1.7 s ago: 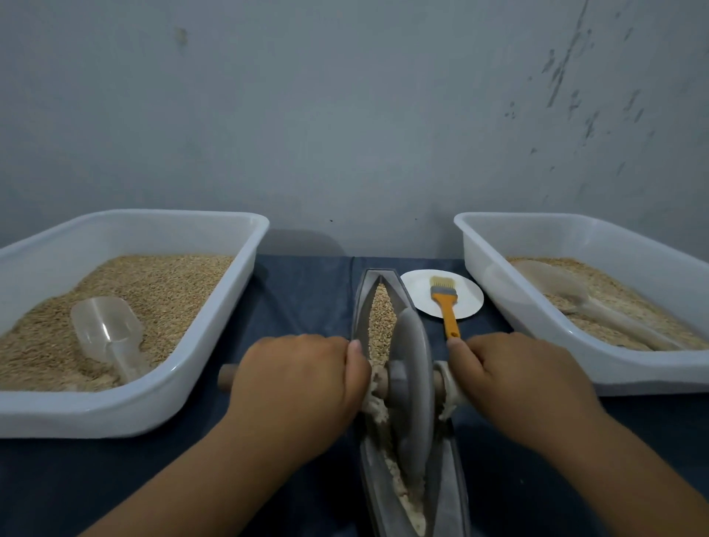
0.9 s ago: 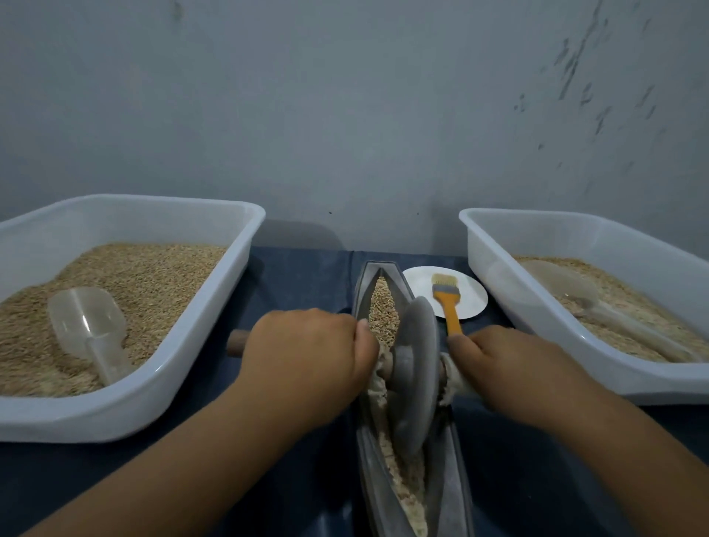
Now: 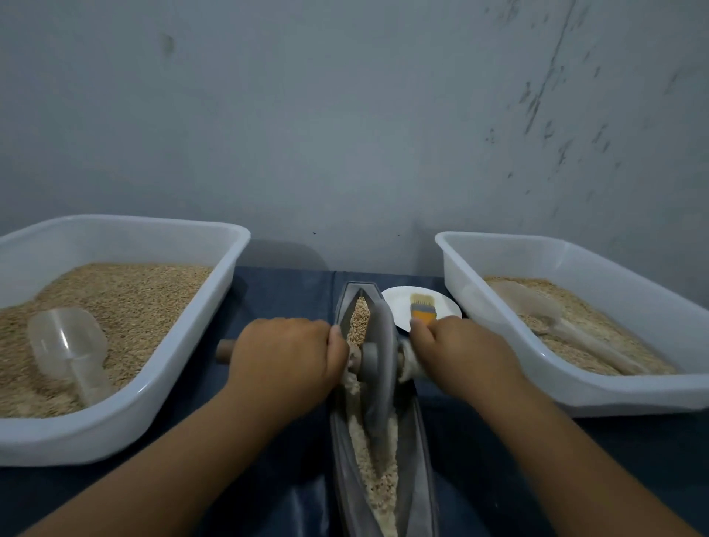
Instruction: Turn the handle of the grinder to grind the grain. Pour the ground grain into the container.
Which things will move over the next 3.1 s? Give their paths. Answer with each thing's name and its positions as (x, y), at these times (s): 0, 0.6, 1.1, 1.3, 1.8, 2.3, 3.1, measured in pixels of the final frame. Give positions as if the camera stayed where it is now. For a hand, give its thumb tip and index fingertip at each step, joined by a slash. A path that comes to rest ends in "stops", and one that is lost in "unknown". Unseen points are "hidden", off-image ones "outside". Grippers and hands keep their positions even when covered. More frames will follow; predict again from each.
metal grinding wheel with handles: (379, 362) (391, 409) (374, 332) (373, 363) (398, 398) (292, 326) (265, 322)
left hand: (336, 324)/(310, 360) (343, 360)/(308, 398) (333, 297)/(314, 330) (332, 327)/(313, 359) (375, 371)/(325, 397) (274, 414)/(257, 399) (284, 371)/(258, 376)
right hand: (420, 317)/(429, 346) (430, 359)/(457, 409) (416, 296)/(415, 332) (412, 323)/(422, 358) (452, 338)/(462, 393) (434, 165)/(414, 141) (455, 412)/(466, 438)

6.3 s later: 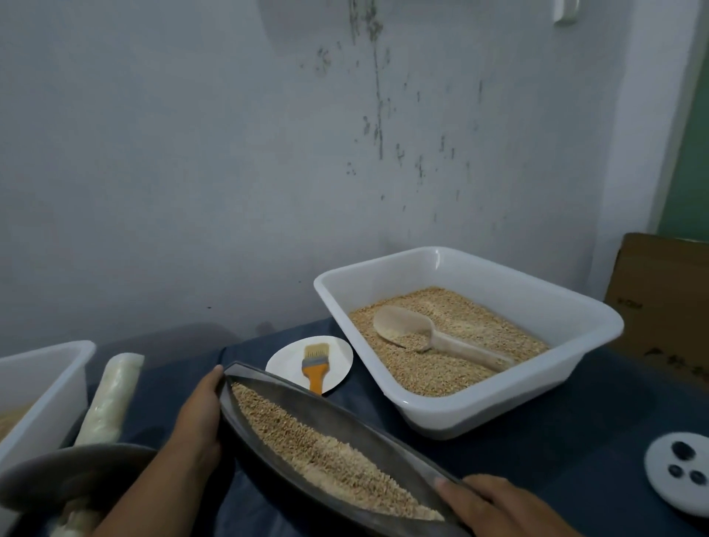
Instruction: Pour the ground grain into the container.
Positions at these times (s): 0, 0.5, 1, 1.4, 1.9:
boat-shaped metal grinder trough: (332, 460) (321, 453) (413, 307) (423, 301) (439, 304)
left hand: (229, 363)/(246, 379) (231, 352)/(248, 369) (288, 216)/(299, 233) (343, 252)/(338, 272) (363, 268)/(348, 294)

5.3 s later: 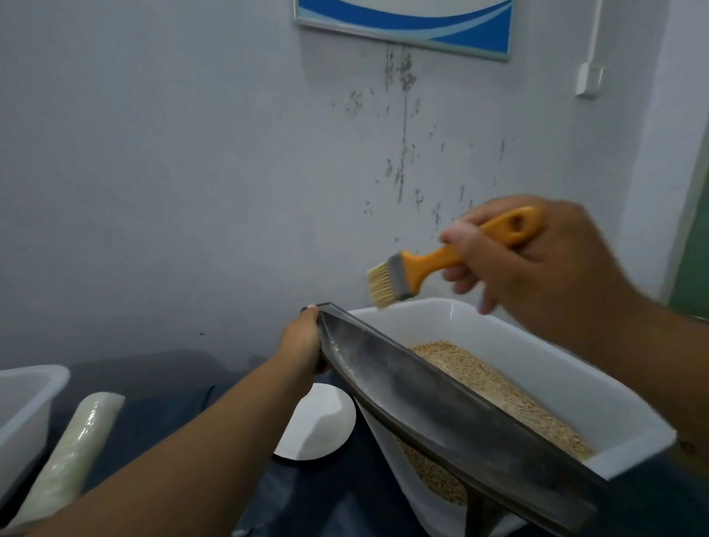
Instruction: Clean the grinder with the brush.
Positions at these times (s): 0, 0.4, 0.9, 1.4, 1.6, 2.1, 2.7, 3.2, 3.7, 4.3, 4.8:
boat-shaped metal grinder trough: hidden (444, 419) (447, 418) (436, 416) (423, 413) (418, 415) (421, 416) (424, 419) (432, 408) (446, 403) (415, 395)
orange-handled brush: hidden (359, 296) (380, 289) (425, 310) (488, 280) (469, 361) (453, 341) (450, 352) (472, 340) (511, 405) (497, 405)

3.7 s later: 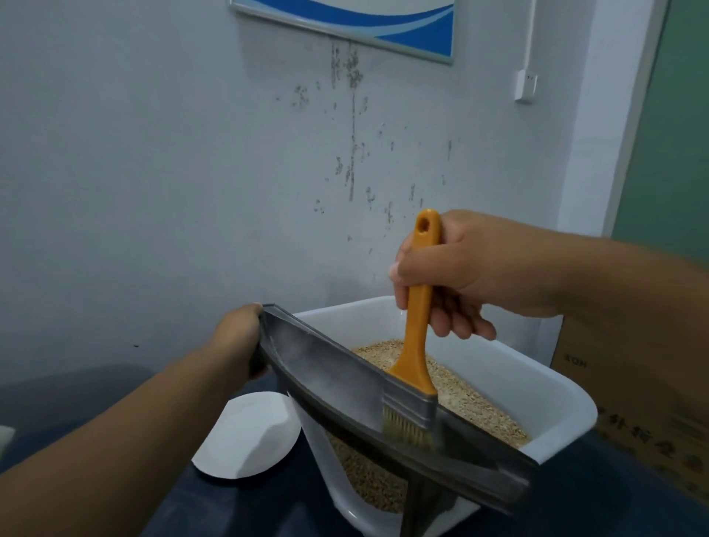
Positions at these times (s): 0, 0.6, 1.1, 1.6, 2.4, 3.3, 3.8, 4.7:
boat-shaped metal grinder trough: (377, 410) (377, 407) (351, 400) (329, 427) (331, 442) (325, 444) (297, 434) (289, 424)
orange-handled brush: (415, 338) (526, 392) (480, 395) (447, 426) (447, 369) (414, 333) (377, 302) (357, 311)
left hand: (265, 314)/(273, 323) (265, 318)/(269, 327) (270, 275)/(270, 286) (279, 318)/(269, 328) (297, 324)/(287, 334) (292, 324)/(284, 336) (291, 328)/(282, 341) (290, 322)/(284, 339)
right hand: (390, 273)/(405, 308) (625, 406)/(512, 357) (518, 390)/(494, 392) (466, 426)/(445, 436) (448, 308)/(446, 340) (434, 285)/(424, 313) (397, 272)/(388, 294) (388, 287)/(375, 301)

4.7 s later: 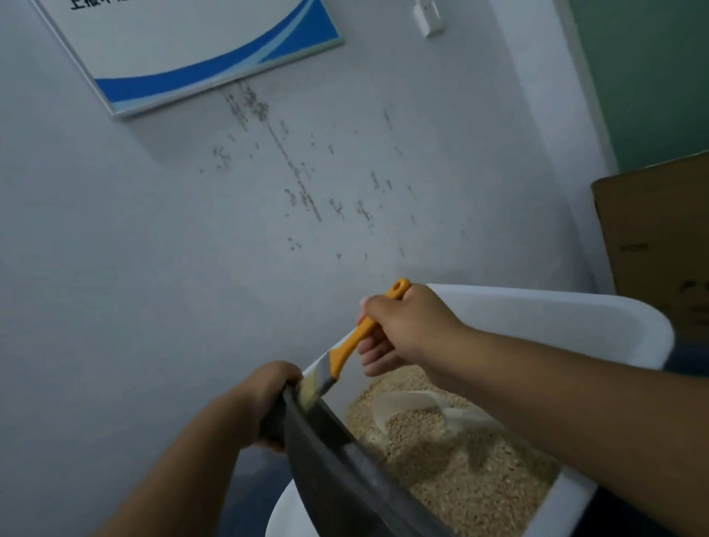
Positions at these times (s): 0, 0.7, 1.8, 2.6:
boat-shaped metal grinder trough: (349, 487) (346, 480) (385, 510) (410, 477)
orange-handled brush: (348, 347) (346, 352) (432, 376) (535, 409)
right hand: (367, 304)/(361, 326) (365, 316)/(357, 344) (423, 321)/(425, 357) (530, 343)/(515, 357)

